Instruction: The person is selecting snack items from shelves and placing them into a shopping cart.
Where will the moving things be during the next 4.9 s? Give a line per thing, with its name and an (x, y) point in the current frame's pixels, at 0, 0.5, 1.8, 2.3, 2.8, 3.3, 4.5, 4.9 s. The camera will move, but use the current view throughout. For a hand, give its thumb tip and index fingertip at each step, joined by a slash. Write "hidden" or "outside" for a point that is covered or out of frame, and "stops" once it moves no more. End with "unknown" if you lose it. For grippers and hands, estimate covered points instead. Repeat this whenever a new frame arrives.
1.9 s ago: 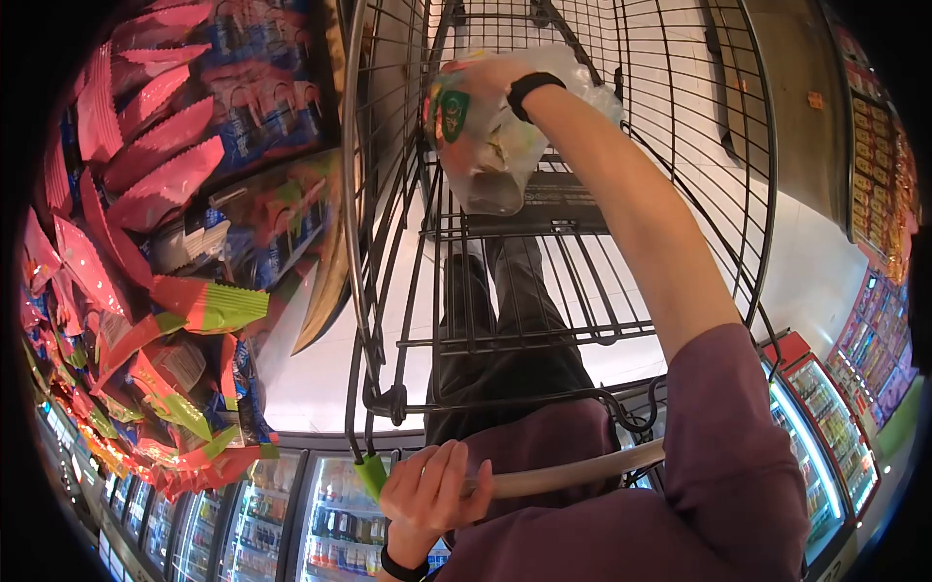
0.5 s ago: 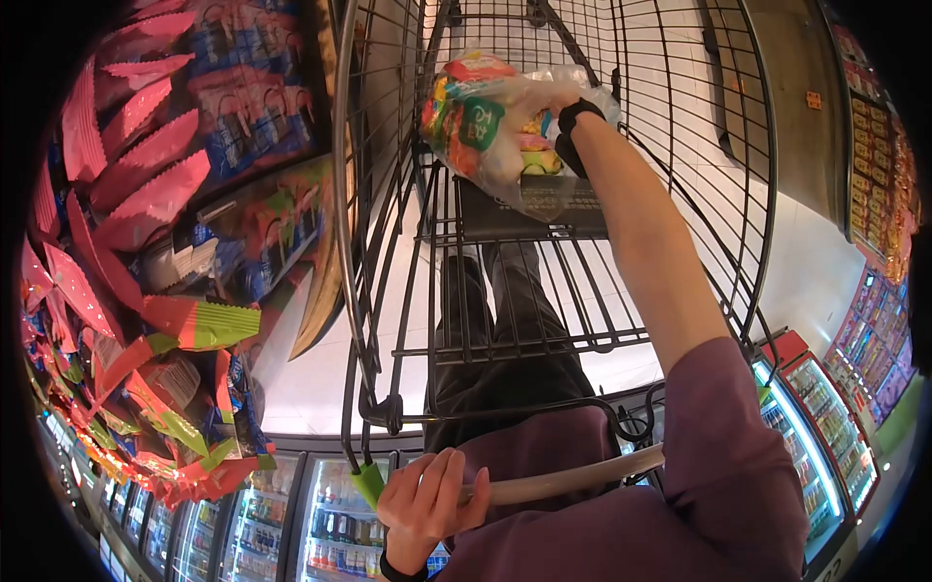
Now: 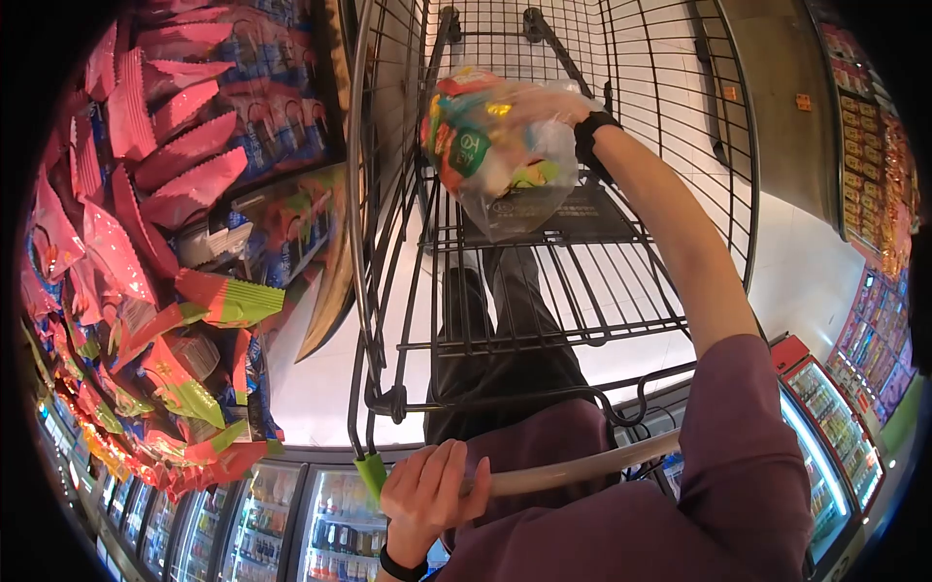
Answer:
clear plastic bag of assorted snacks: (499, 148) (497, 144) (474, 147) (469, 144) (474, 139) (488, 130) (493, 132) (496, 127)
right hand: (488, 137)/(461, 116) (501, 125)/(490, 112) (478, 129)/(466, 135) (461, 124)/(478, 108) (469, 112)/(484, 103) (482, 91)/(481, 91) (543, 124)/(545, 128) (559, 126)/(555, 126)

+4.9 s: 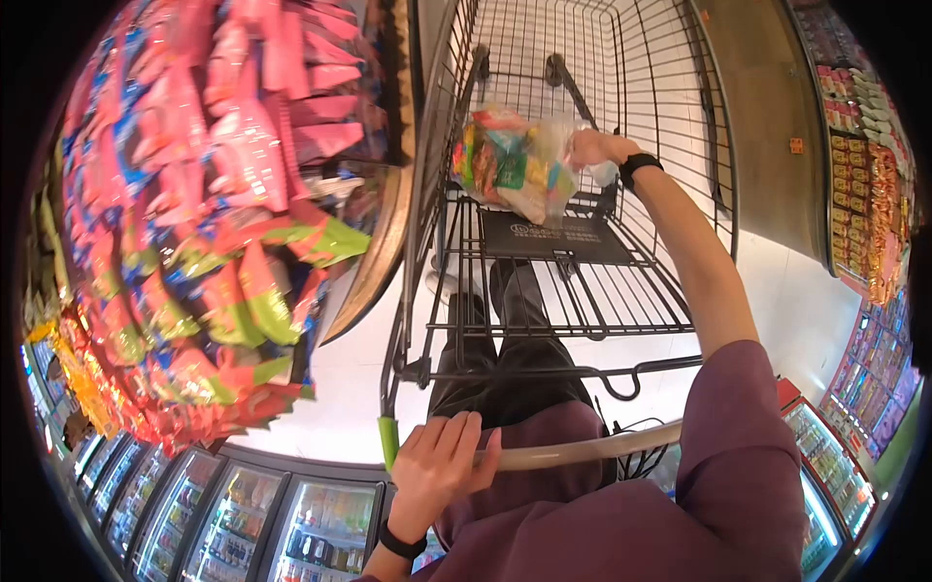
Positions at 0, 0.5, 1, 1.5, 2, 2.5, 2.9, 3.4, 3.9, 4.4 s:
wire shopping cart with green corners: (561, 211) (571, 227) (587, 266) (592, 331) (594, 327) (687, 357) (696, 380) (681, 444) (631, 505) (631, 520)
clear plastic bag of assorted snacks: (513, 163) (491, 161) (500, 158) stops
left hand: (489, 433)/(473, 419) (491, 443)/(470, 433) (490, 448)/(467, 435) (496, 462)/(463, 440) (501, 458)/(471, 424) (533, 441)/(495, 399) (547, 446)/(508, 413) (558, 484)/(526, 465) (573, 518)/(544, 508) (576, 529)/(550, 522)
right hand: (572, 163)/(568, 163) (534, 161)/(536, 170) (529, 163)/(538, 156) (651, 406)/(671, 319) (648, 395)/(663, 362) (662, 444)/(693, 390) (674, 447)/(704, 402) (675, 469)/(698, 438) (669, 493)/(683, 475) (665, 505)/(676, 490)

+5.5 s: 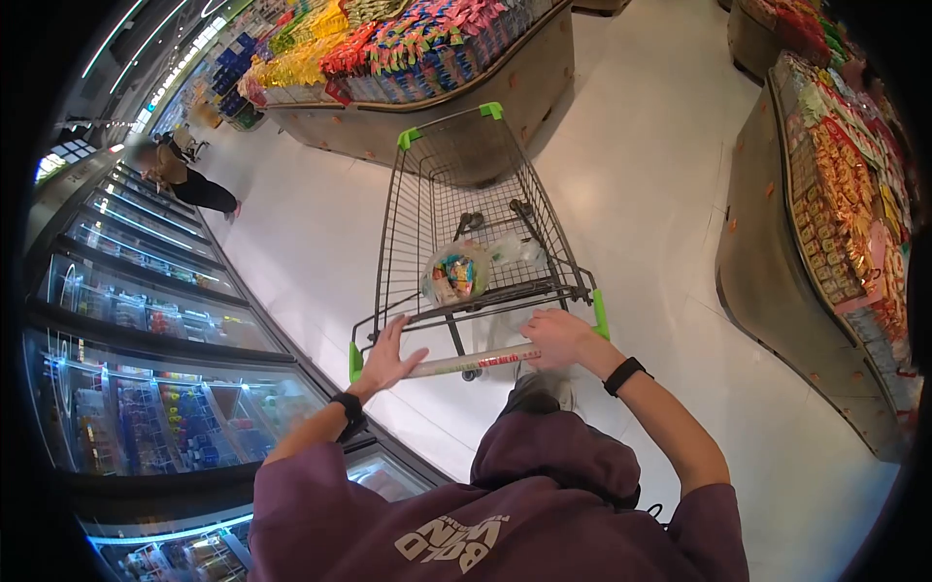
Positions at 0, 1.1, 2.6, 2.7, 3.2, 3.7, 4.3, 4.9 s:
wire shopping cart with green corners: (469, 240) (382, 211) (393, 147) (394, 142) (399, 124) (393, 138) (381, 133) (358, 134)
left hand: (426, 354)/(405, 318) (390, 313)/(377, 305) (386, 240)/(378, 233) (386, 239)/(379, 231) (393, 229)/(386, 222) (397, 220)/(388, 213) (399, 203)/(390, 197) (374, 213)/(367, 207)
right hand: (531, 359)/(534, 338) (463, 239)/(469, 231) (460, 178)/(463, 173) (458, 176)/(461, 170) (445, 142)/(452, 142) (460, 38)/(464, 46) (450, 41)/(460, 50) (440, 131)/(449, 123)

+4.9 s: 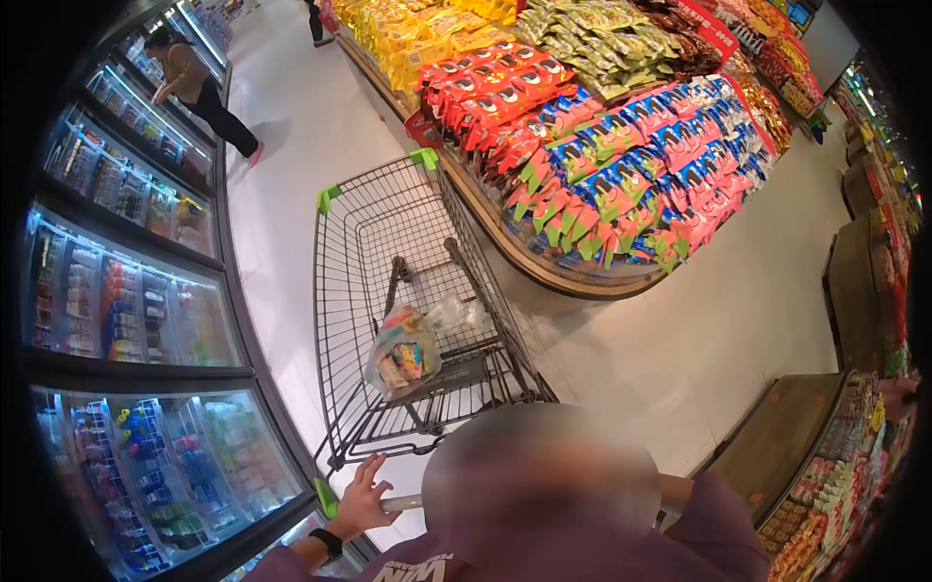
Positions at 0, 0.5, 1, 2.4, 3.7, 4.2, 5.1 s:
wire shopping cart with green corners: (408, 313) (415, 338) (406, 329) (303, 125) (282, 54) (285, 38) (295, 21)
left hand: (396, 506)/(388, 491) (398, 513)/(390, 499) (379, 485)/(370, 469) (268, 191)/(264, 190) (259, 86)/(258, 89) (256, 67)/(255, 71) (267, 41)/(265, 43)
right hand: (527, 473)/(546, 465) (523, 489)/(543, 471) (497, 442)/(520, 436) (331, 150)/(354, 160) (299, 59)/(308, 65) (283, 50)/(300, 52) (283, 33)/(295, 35)

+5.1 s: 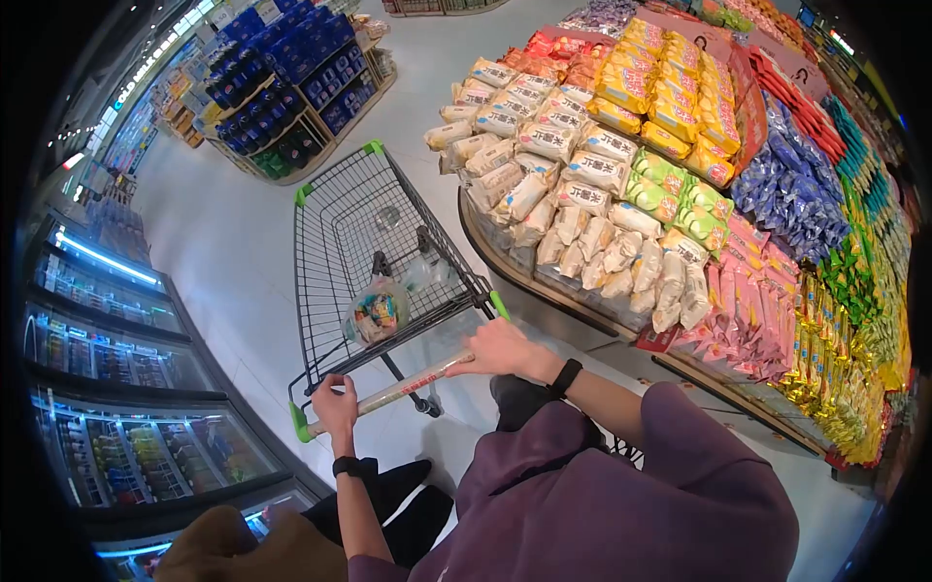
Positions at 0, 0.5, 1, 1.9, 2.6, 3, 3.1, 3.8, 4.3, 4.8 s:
wire shopping cart with green corners: (382, 269) (369, 206) (376, 177) (413, 135) (413, 122) (418, 110) (421, 110) (433, 117) (425, 112) (407, 101)
white and yellow rice chip packet: hidden hidden hidden (388, 136) (388, 136) (388, 136) (391, 140) (409, 163) (404, 127) (411, 82)
left hand: (346, 377)/(344, 382) (314, 292)/(312, 299) (316, 239)/(311, 246) (328, 169)/(324, 174) (341, 145)/(337, 148) (400, 120)/(395, 123) (408, 137)/(399, 142) (416, 166)/(416, 167) (409, 124)/(409, 132) (392, 100)/(399, 78)
right hand: (450, 378)/(483, 353) (400, 298)/(432, 288) (380, 250)/(412, 247) (362, 192)/(392, 197) (365, 163)/(391, 177) (369, 158)/(392, 169) (371, 157)/(392, 168) (383, 158)/(394, 167) (383, 153)/(395, 161) (396, 82)/(419, 88)

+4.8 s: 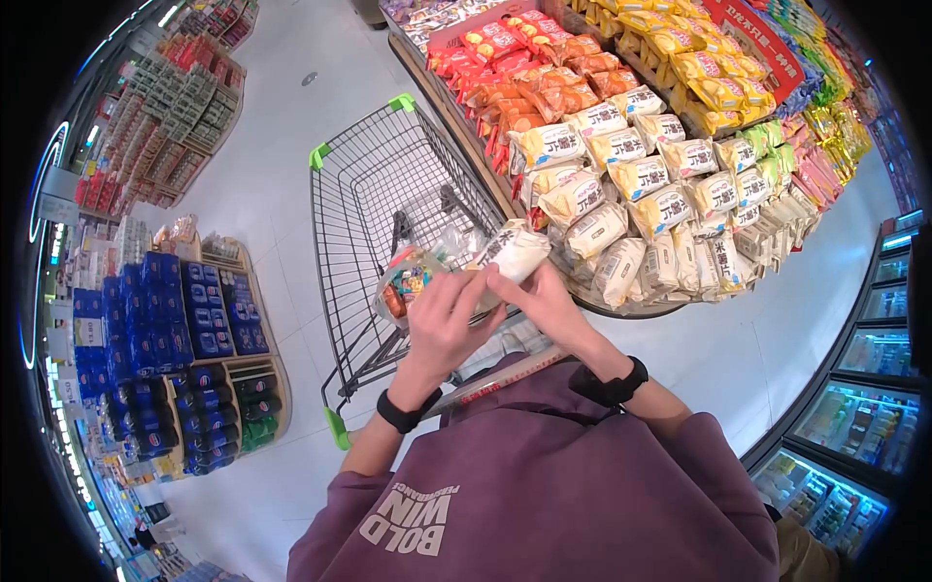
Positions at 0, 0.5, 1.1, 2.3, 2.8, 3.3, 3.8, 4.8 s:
white and yellow rice chip packet: (511, 255) (514, 258) (511, 271) (524, 274) (510, 270) (524, 271) (530, 307) (513, 304)
left hand: (494, 301)/(486, 267) (522, 297)/(496, 244) (502, 293)/(473, 246) (467, 268)/(475, 283) (454, 271)/(469, 295) (503, 284)/(487, 264) (524, 320)/(520, 280) (521, 326)/(494, 274)
right hand: (492, 277)/(497, 245) (524, 269)/(507, 251) (559, 241)/(549, 247) (581, 247)/(575, 261) (564, 266)/(557, 279) (582, 271)/(580, 275) (547, 322)/(547, 284) (527, 331)/(533, 280)

